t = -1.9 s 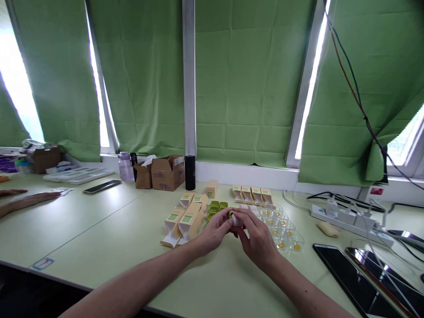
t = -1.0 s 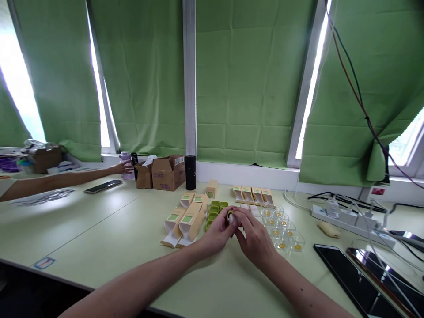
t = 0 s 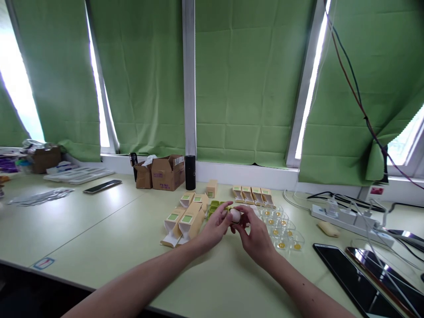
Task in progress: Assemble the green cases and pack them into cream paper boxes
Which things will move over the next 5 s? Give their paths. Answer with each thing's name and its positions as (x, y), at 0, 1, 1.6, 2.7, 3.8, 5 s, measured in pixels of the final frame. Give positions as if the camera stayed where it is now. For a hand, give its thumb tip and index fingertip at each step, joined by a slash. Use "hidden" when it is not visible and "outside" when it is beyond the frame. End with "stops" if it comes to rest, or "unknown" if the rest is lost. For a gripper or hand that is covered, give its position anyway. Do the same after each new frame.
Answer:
green case lid with white insert: (233, 215) (245, 210) (225, 195) (221, 194) (229, 202) (232, 208)
clear plastic case base: hidden hidden (271, 217) (245, 209) (240, 210) (237, 213)
left hand: (232, 213)/(234, 204) (237, 214)/(249, 204) (225, 194)/(225, 204) (220, 193)/(221, 199) (231, 201)/(231, 205) (236, 209)/(233, 209)
right hand: (238, 223)/(235, 210) (254, 203)/(247, 211) (273, 215)/(268, 214) (252, 206)/(247, 199) (236, 211)/(242, 203) (234, 215)/(240, 203)

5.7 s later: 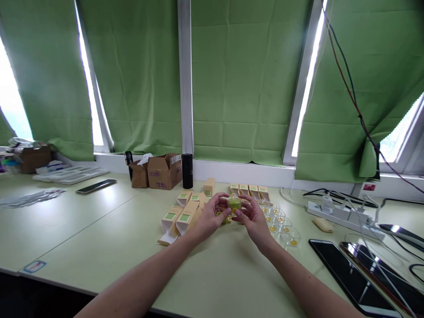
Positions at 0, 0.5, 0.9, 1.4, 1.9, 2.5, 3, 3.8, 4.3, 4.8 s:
green case lid with white insert: (234, 203) (234, 205) (238, 203) (238, 204) (236, 204) (234, 213) (235, 228) stops
clear plastic case base: (234, 209) (234, 210) (239, 209) (240, 209) (236, 209) (233, 218) (234, 235) (234, 240) stops
left hand: (233, 210)/(230, 199) (234, 211)/(232, 202) (229, 205)/(228, 201) (231, 207)/(230, 204) (237, 211)/(231, 199) (236, 225)/(237, 209) (237, 241)/(237, 226) (231, 208)/(234, 201) (237, 205)/(239, 203) (241, 199)/(240, 193)
right hand: (235, 210)/(239, 198) (236, 209)/(237, 202) (246, 204)/(241, 199) (245, 204)/(242, 200) (243, 205)/(244, 199) (249, 201)/(250, 197) (250, 200)/(249, 198) (252, 199)/(252, 199) stops

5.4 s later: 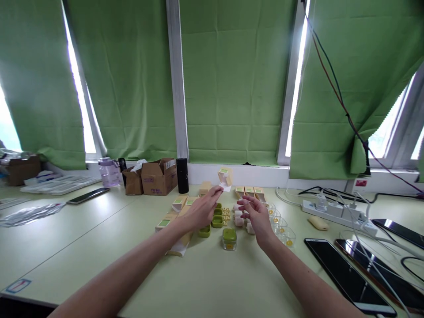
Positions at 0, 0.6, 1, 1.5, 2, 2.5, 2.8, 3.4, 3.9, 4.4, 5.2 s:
cream paper box: (225, 178) (239, 191) (227, 204) (216, 212) (203, 207) (206, 200) (206, 205) (210, 206) (208, 208) stops
left hand: (216, 202)/(226, 189) (208, 232)/(223, 224) (221, 211)/(223, 191) (214, 216)/(218, 212) (215, 214)/(211, 198) (209, 200)/(207, 191) (213, 204)/(211, 196) (217, 217)/(215, 198) (218, 216)/(218, 201) (220, 215)/(219, 202) (222, 219)/(221, 204)
right hand: (243, 198)/(243, 198) (237, 199)/(237, 196) (238, 212)/(235, 195) (236, 219)/(227, 214) (236, 218)/(232, 205) (234, 217)/(229, 202) (232, 217)/(223, 204) (233, 212)/(228, 201) (229, 217)/(225, 202) (225, 220)/(224, 205) (229, 215)/(227, 206)

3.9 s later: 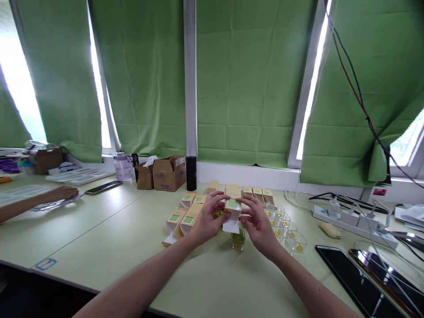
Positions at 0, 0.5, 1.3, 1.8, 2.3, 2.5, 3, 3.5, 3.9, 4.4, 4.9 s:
left hand: (230, 214)/(230, 200) (232, 214)/(230, 201) (234, 217)/(233, 202) (240, 243)/(234, 196) (233, 220)/(231, 199) (232, 217)/(229, 199) (232, 215)/(228, 201) (232, 213)/(228, 201) (234, 217)/(227, 202) (233, 213)/(227, 205) (231, 214)/(230, 199)

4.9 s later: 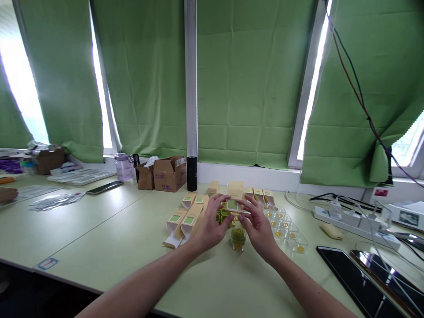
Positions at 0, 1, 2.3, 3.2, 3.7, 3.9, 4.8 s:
green case lid with white insert: (238, 235) (238, 235) (245, 229) (244, 229) (246, 214) (249, 203) (243, 208)
clear plastic case base: (238, 246) (238, 246) (245, 239) (244, 239) (246, 221) (245, 210) (240, 214)
cream paper box: (234, 201) (224, 196) (232, 237) (230, 236) (231, 235) (235, 237) (233, 239)
left hand: (232, 215)/(231, 199) (227, 207)/(218, 192) (225, 241)/(229, 217) (225, 219)/(229, 211) (221, 228)/(227, 208) (223, 232)/(228, 210) (223, 228)/(230, 209)
right hand: (240, 214)/(237, 202) (242, 222)/(236, 207) (247, 236)/(248, 232) (249, 238)/(247, 231) (249, 221)/(248, 213) (249, 209)/(248, 200) (244, 214)/(242, 206)

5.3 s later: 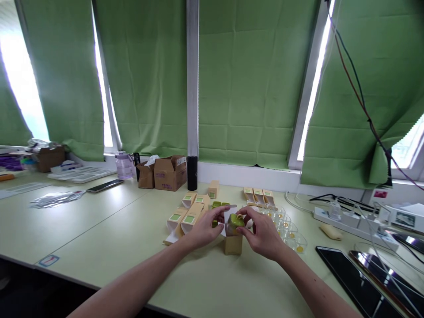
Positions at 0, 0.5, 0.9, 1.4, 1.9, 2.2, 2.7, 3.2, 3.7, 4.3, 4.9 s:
green case lid with white insert: (237, 221) (233, 229) (232, 231) (232, 233) (231, 233) (231, 233) (231, 233) (231, 233) hidden hidden hidden
right hand: (241, 228)/(238, 220) (239, 227)/(237, 228) (237, 228)/(236, 233) (237, 228)/(234, 234) (248, 214)/(242, 213) (249, 218)/(242, 212) (246, 221)/(241, 212) (244, 223)/(240, 212) (237, 223)/(238, 214) (235, 226)/(236, 216) (234, 225)/(235, 216)

